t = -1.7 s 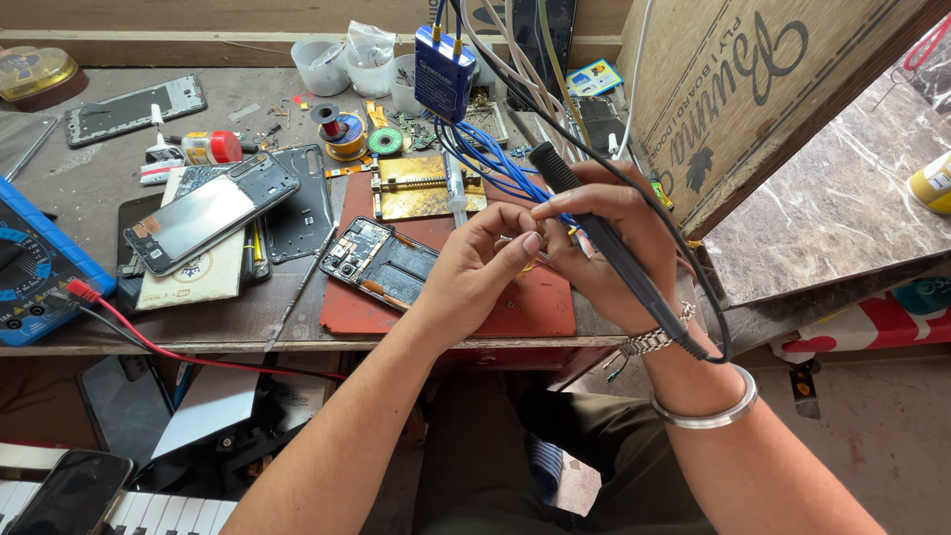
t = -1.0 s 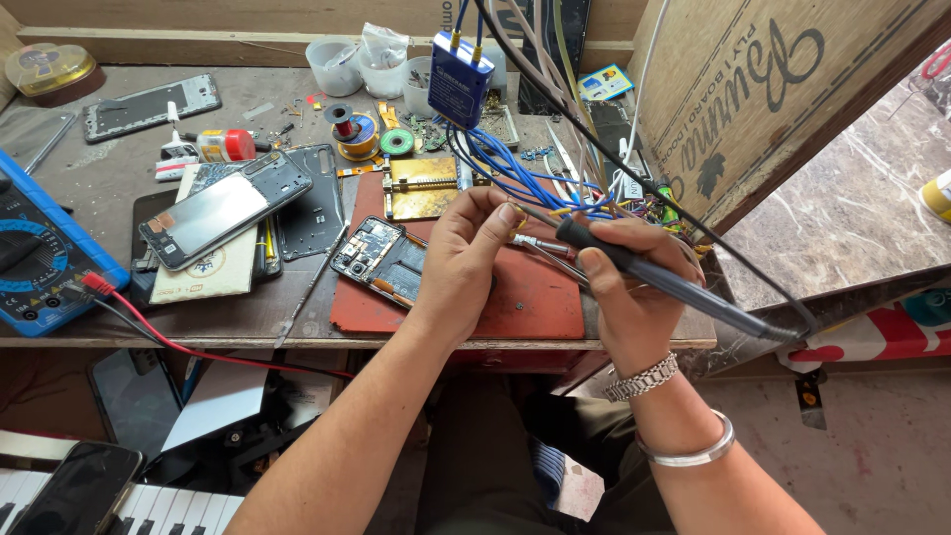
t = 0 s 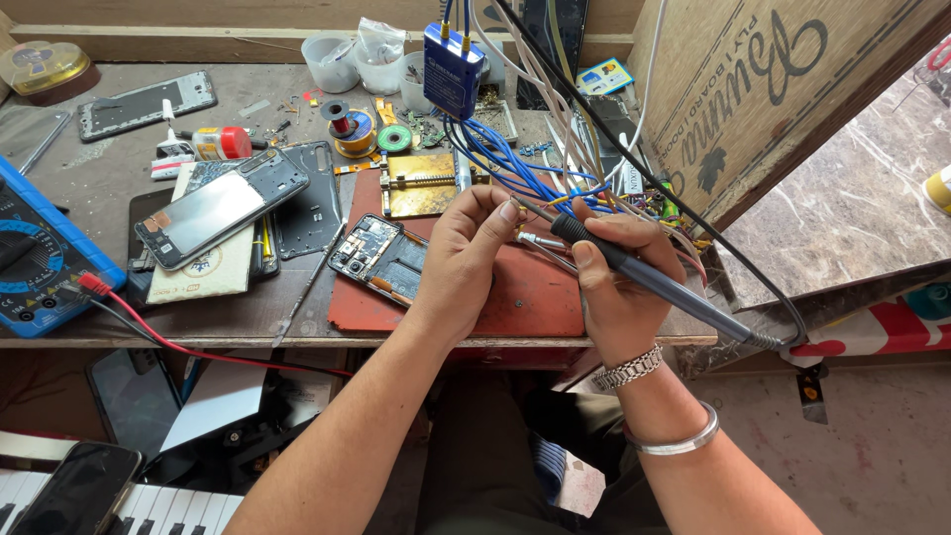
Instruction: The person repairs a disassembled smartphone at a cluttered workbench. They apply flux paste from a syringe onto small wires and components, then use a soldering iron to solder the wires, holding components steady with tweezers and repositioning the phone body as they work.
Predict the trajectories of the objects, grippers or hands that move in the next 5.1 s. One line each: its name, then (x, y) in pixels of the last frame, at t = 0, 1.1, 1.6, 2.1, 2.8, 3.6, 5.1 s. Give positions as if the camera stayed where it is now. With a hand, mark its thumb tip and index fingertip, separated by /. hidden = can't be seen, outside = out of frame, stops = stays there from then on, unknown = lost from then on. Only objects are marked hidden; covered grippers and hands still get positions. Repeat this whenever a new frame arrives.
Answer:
grey soldering iron: (639, 272) (638, 270) (644, 267) (645, 271) (648, 269) (625, 245) (711, 260)
blue cable with thin yellow-tipped leads: (528, 208) (529, 203) (530, 200) (528, 202) (532, 207) (547, 231) (567, 228)
left hand: (509, 207)/(517, 208) (514, 209)/(519, 209) (509, 206)/(519, 208) (510, 206)/(519, 206) (520, 214)/(524, 213) (546, 237)/(540, 231) (539, 233)/(535, 231)
right hand: (579, 241)/(596, 229) (577, 242)/(595, 227) (588, 240)/(606, 225) (584, 242)/(602, 227) (600, 242)/(615, 215) (561, 230)/(591, 184) (638, 240)/(644, 224)

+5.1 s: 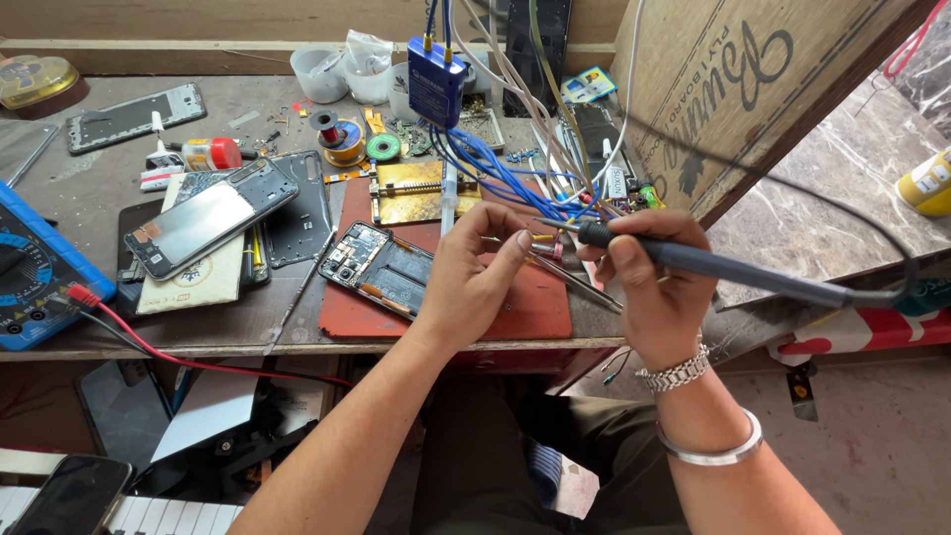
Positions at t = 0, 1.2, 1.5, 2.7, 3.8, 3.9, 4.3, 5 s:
grey soldering iron: (691, 260) (694, 210) (669, 235) (801, 200) (782, 303) (768, 297) (753, 312) (742, 290)
blue cable with thin yellow-tipped leads: (553, 232) (574, 277) (575, 277) (603, 282) (610, 269) (611, 271) (599, 276) (579, 257)
left hand: (526, 238)/(522, 235) (542, 264)/(547, 242) (543, 272)/(551, 253) (534, 253)/(528, 249) (599, 299)/(609, 284) (601, 300)/(610, 285) (593, 295)/(597, 281) (568, 263)/(562, 250)
right hand: (621, 242)/(626, 227) (663, 206)/(630, 185) (630, 224)/(594, 188) (747, 205)/(724, 237) (750, 261)/(770, 233) (736, 257)/(757, 232) (719, 271)/(736, 253) (688, 269)/(692, 237)

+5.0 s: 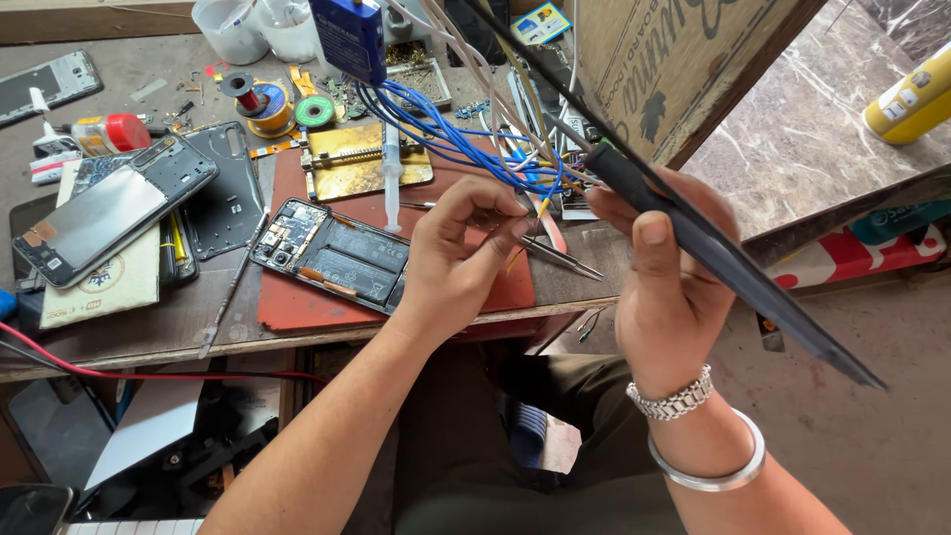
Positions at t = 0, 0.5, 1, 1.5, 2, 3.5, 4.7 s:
grey soldering iron: (706, 245) (615, 223) (586, 226) (590, 232) (626, 234) (568, 255) (582, 259)
left hand: (524, 227)/(516, 213) (504, 215)/(506, 207) (506, 214)/(508, 213) (521, 235)/(517, 218) (516, 230)/(517, 219) (532, 255)/(530, 227) (526, 239)/(514, 224)
right hand: (647, 226)/(652, 190) (555, 203)/(592, 182) (527, 205)/(559, 191) (566, 214)/(572, 194) (563, 226)/(602, 196) (547, 252)/(550, 220) (552, 238)/(569, 234)

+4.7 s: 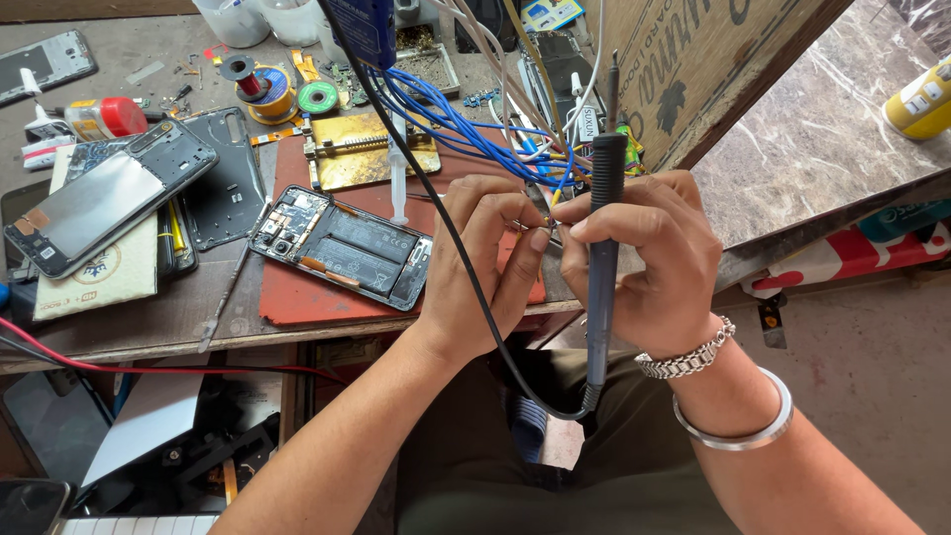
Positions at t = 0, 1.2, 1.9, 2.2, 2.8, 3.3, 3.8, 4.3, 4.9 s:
grey soldering iron: (603, 253) (598, 260) (615, 262) (598, 258) (580, 253) (633, 268) (598, 255) (593, 258) (589, 269)
left hand: (543, 230)/(530, 215) (546, 252)/(547, 231) (533, 227)/(524, 218) (533, 227)/(524, 220) (540, 240)/(535, 225) (527, 226)/(521, 218) (530, 229)/(526, 220) (537, 240)/(531, 224) (542, 248)/(545, 227)
right hand: (570, 230)/(591, 225) (590, 222)/(594, 204) (583, 228)/(593, 220) (558, 229)/(576, 225) (571, 220)/(575, 206) (582, 222)/(615, 220) (557, 223)/(580, 225) (560, 235)/(569, 232) (572, 243)/(565, 231)

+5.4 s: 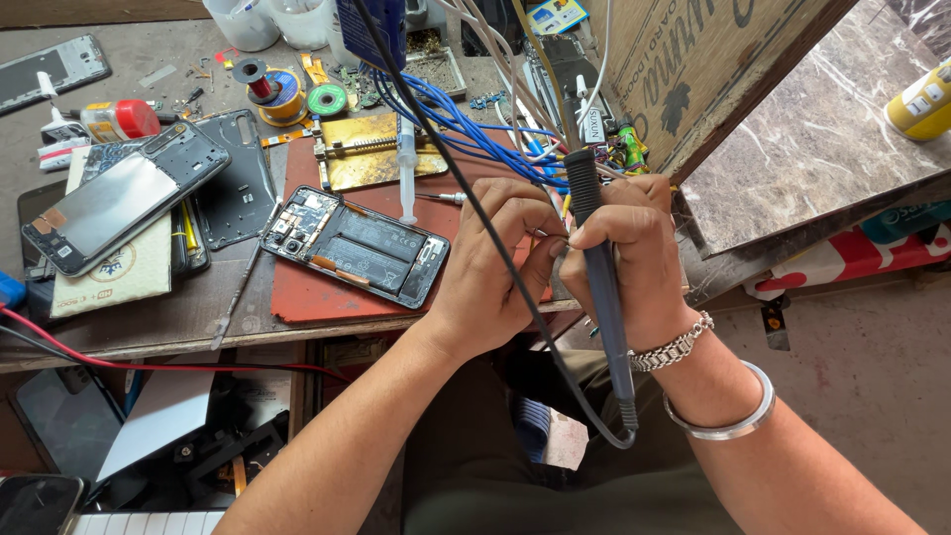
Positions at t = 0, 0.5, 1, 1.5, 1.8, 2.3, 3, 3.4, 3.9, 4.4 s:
grey soldering iron: (600, 270) (647, 275) (613, 256) (607, 255) (606, 255) (602, 255) (688, 286) (732, 342) (785, 246) (795, 133)
blue cable with thin yellow-tipped leads: (563, 235) (558, 224) (549, 224) (555, 225) (557, 227) (561, 228) (576, 209) (572, 207) (568, 205) (565, 203)
left hand: (557, 245)/(553, 226) (547, 231)/(542, 218) (539, 223)/(537, 217) (543, 230)/(541, 216) (544, 229)/(542, 217) (550, 233)/(547, 219) (557, 226)/(551, 214) (564, 254)/(568, 221) (536, 241)/(536, 218) (526, 232)/(526, 224)
right hand: (574, 241)/(589, 226) (595, 235)/(633, 229) (561, 219)/(600, 226) (565, 216)/(593, 218) (564, 219)/(587, 221) (571, 222)/(581, 219) (622, 239)/(665, 227) (661, 285)/(694, 248) (734, 271)/(729, 236) (680, 151)/(671, 144)

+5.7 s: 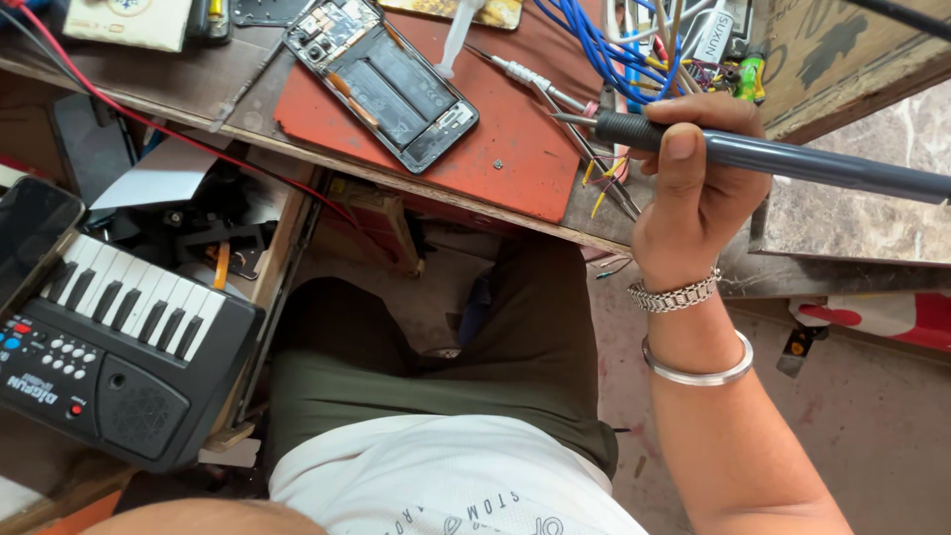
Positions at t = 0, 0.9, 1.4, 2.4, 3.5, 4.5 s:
grey soldering iron: (750, 153) (755, 147) (773, 120) (627, 144) (607, 129) (614, 136)
blue cable with thin yellow-tipped leads: (606, 178) (613, 174) (600, 201) (530, 181) (536, 179) (542, 169)
left hand: outside (590, 197)/(592, 153) (582, 216)/(584, 211) (532, 205)/(502, 206) (534, 205)/(531, 180) (519, 190)/(531, 161)
right hand: (681, 134)/(664, 125) (710, 132)/(695, 117) (726, 116)/(713, 91) (570, 150)/(584, 102) (551, 123)/(555, 90) (551, 124)/(554, 92)

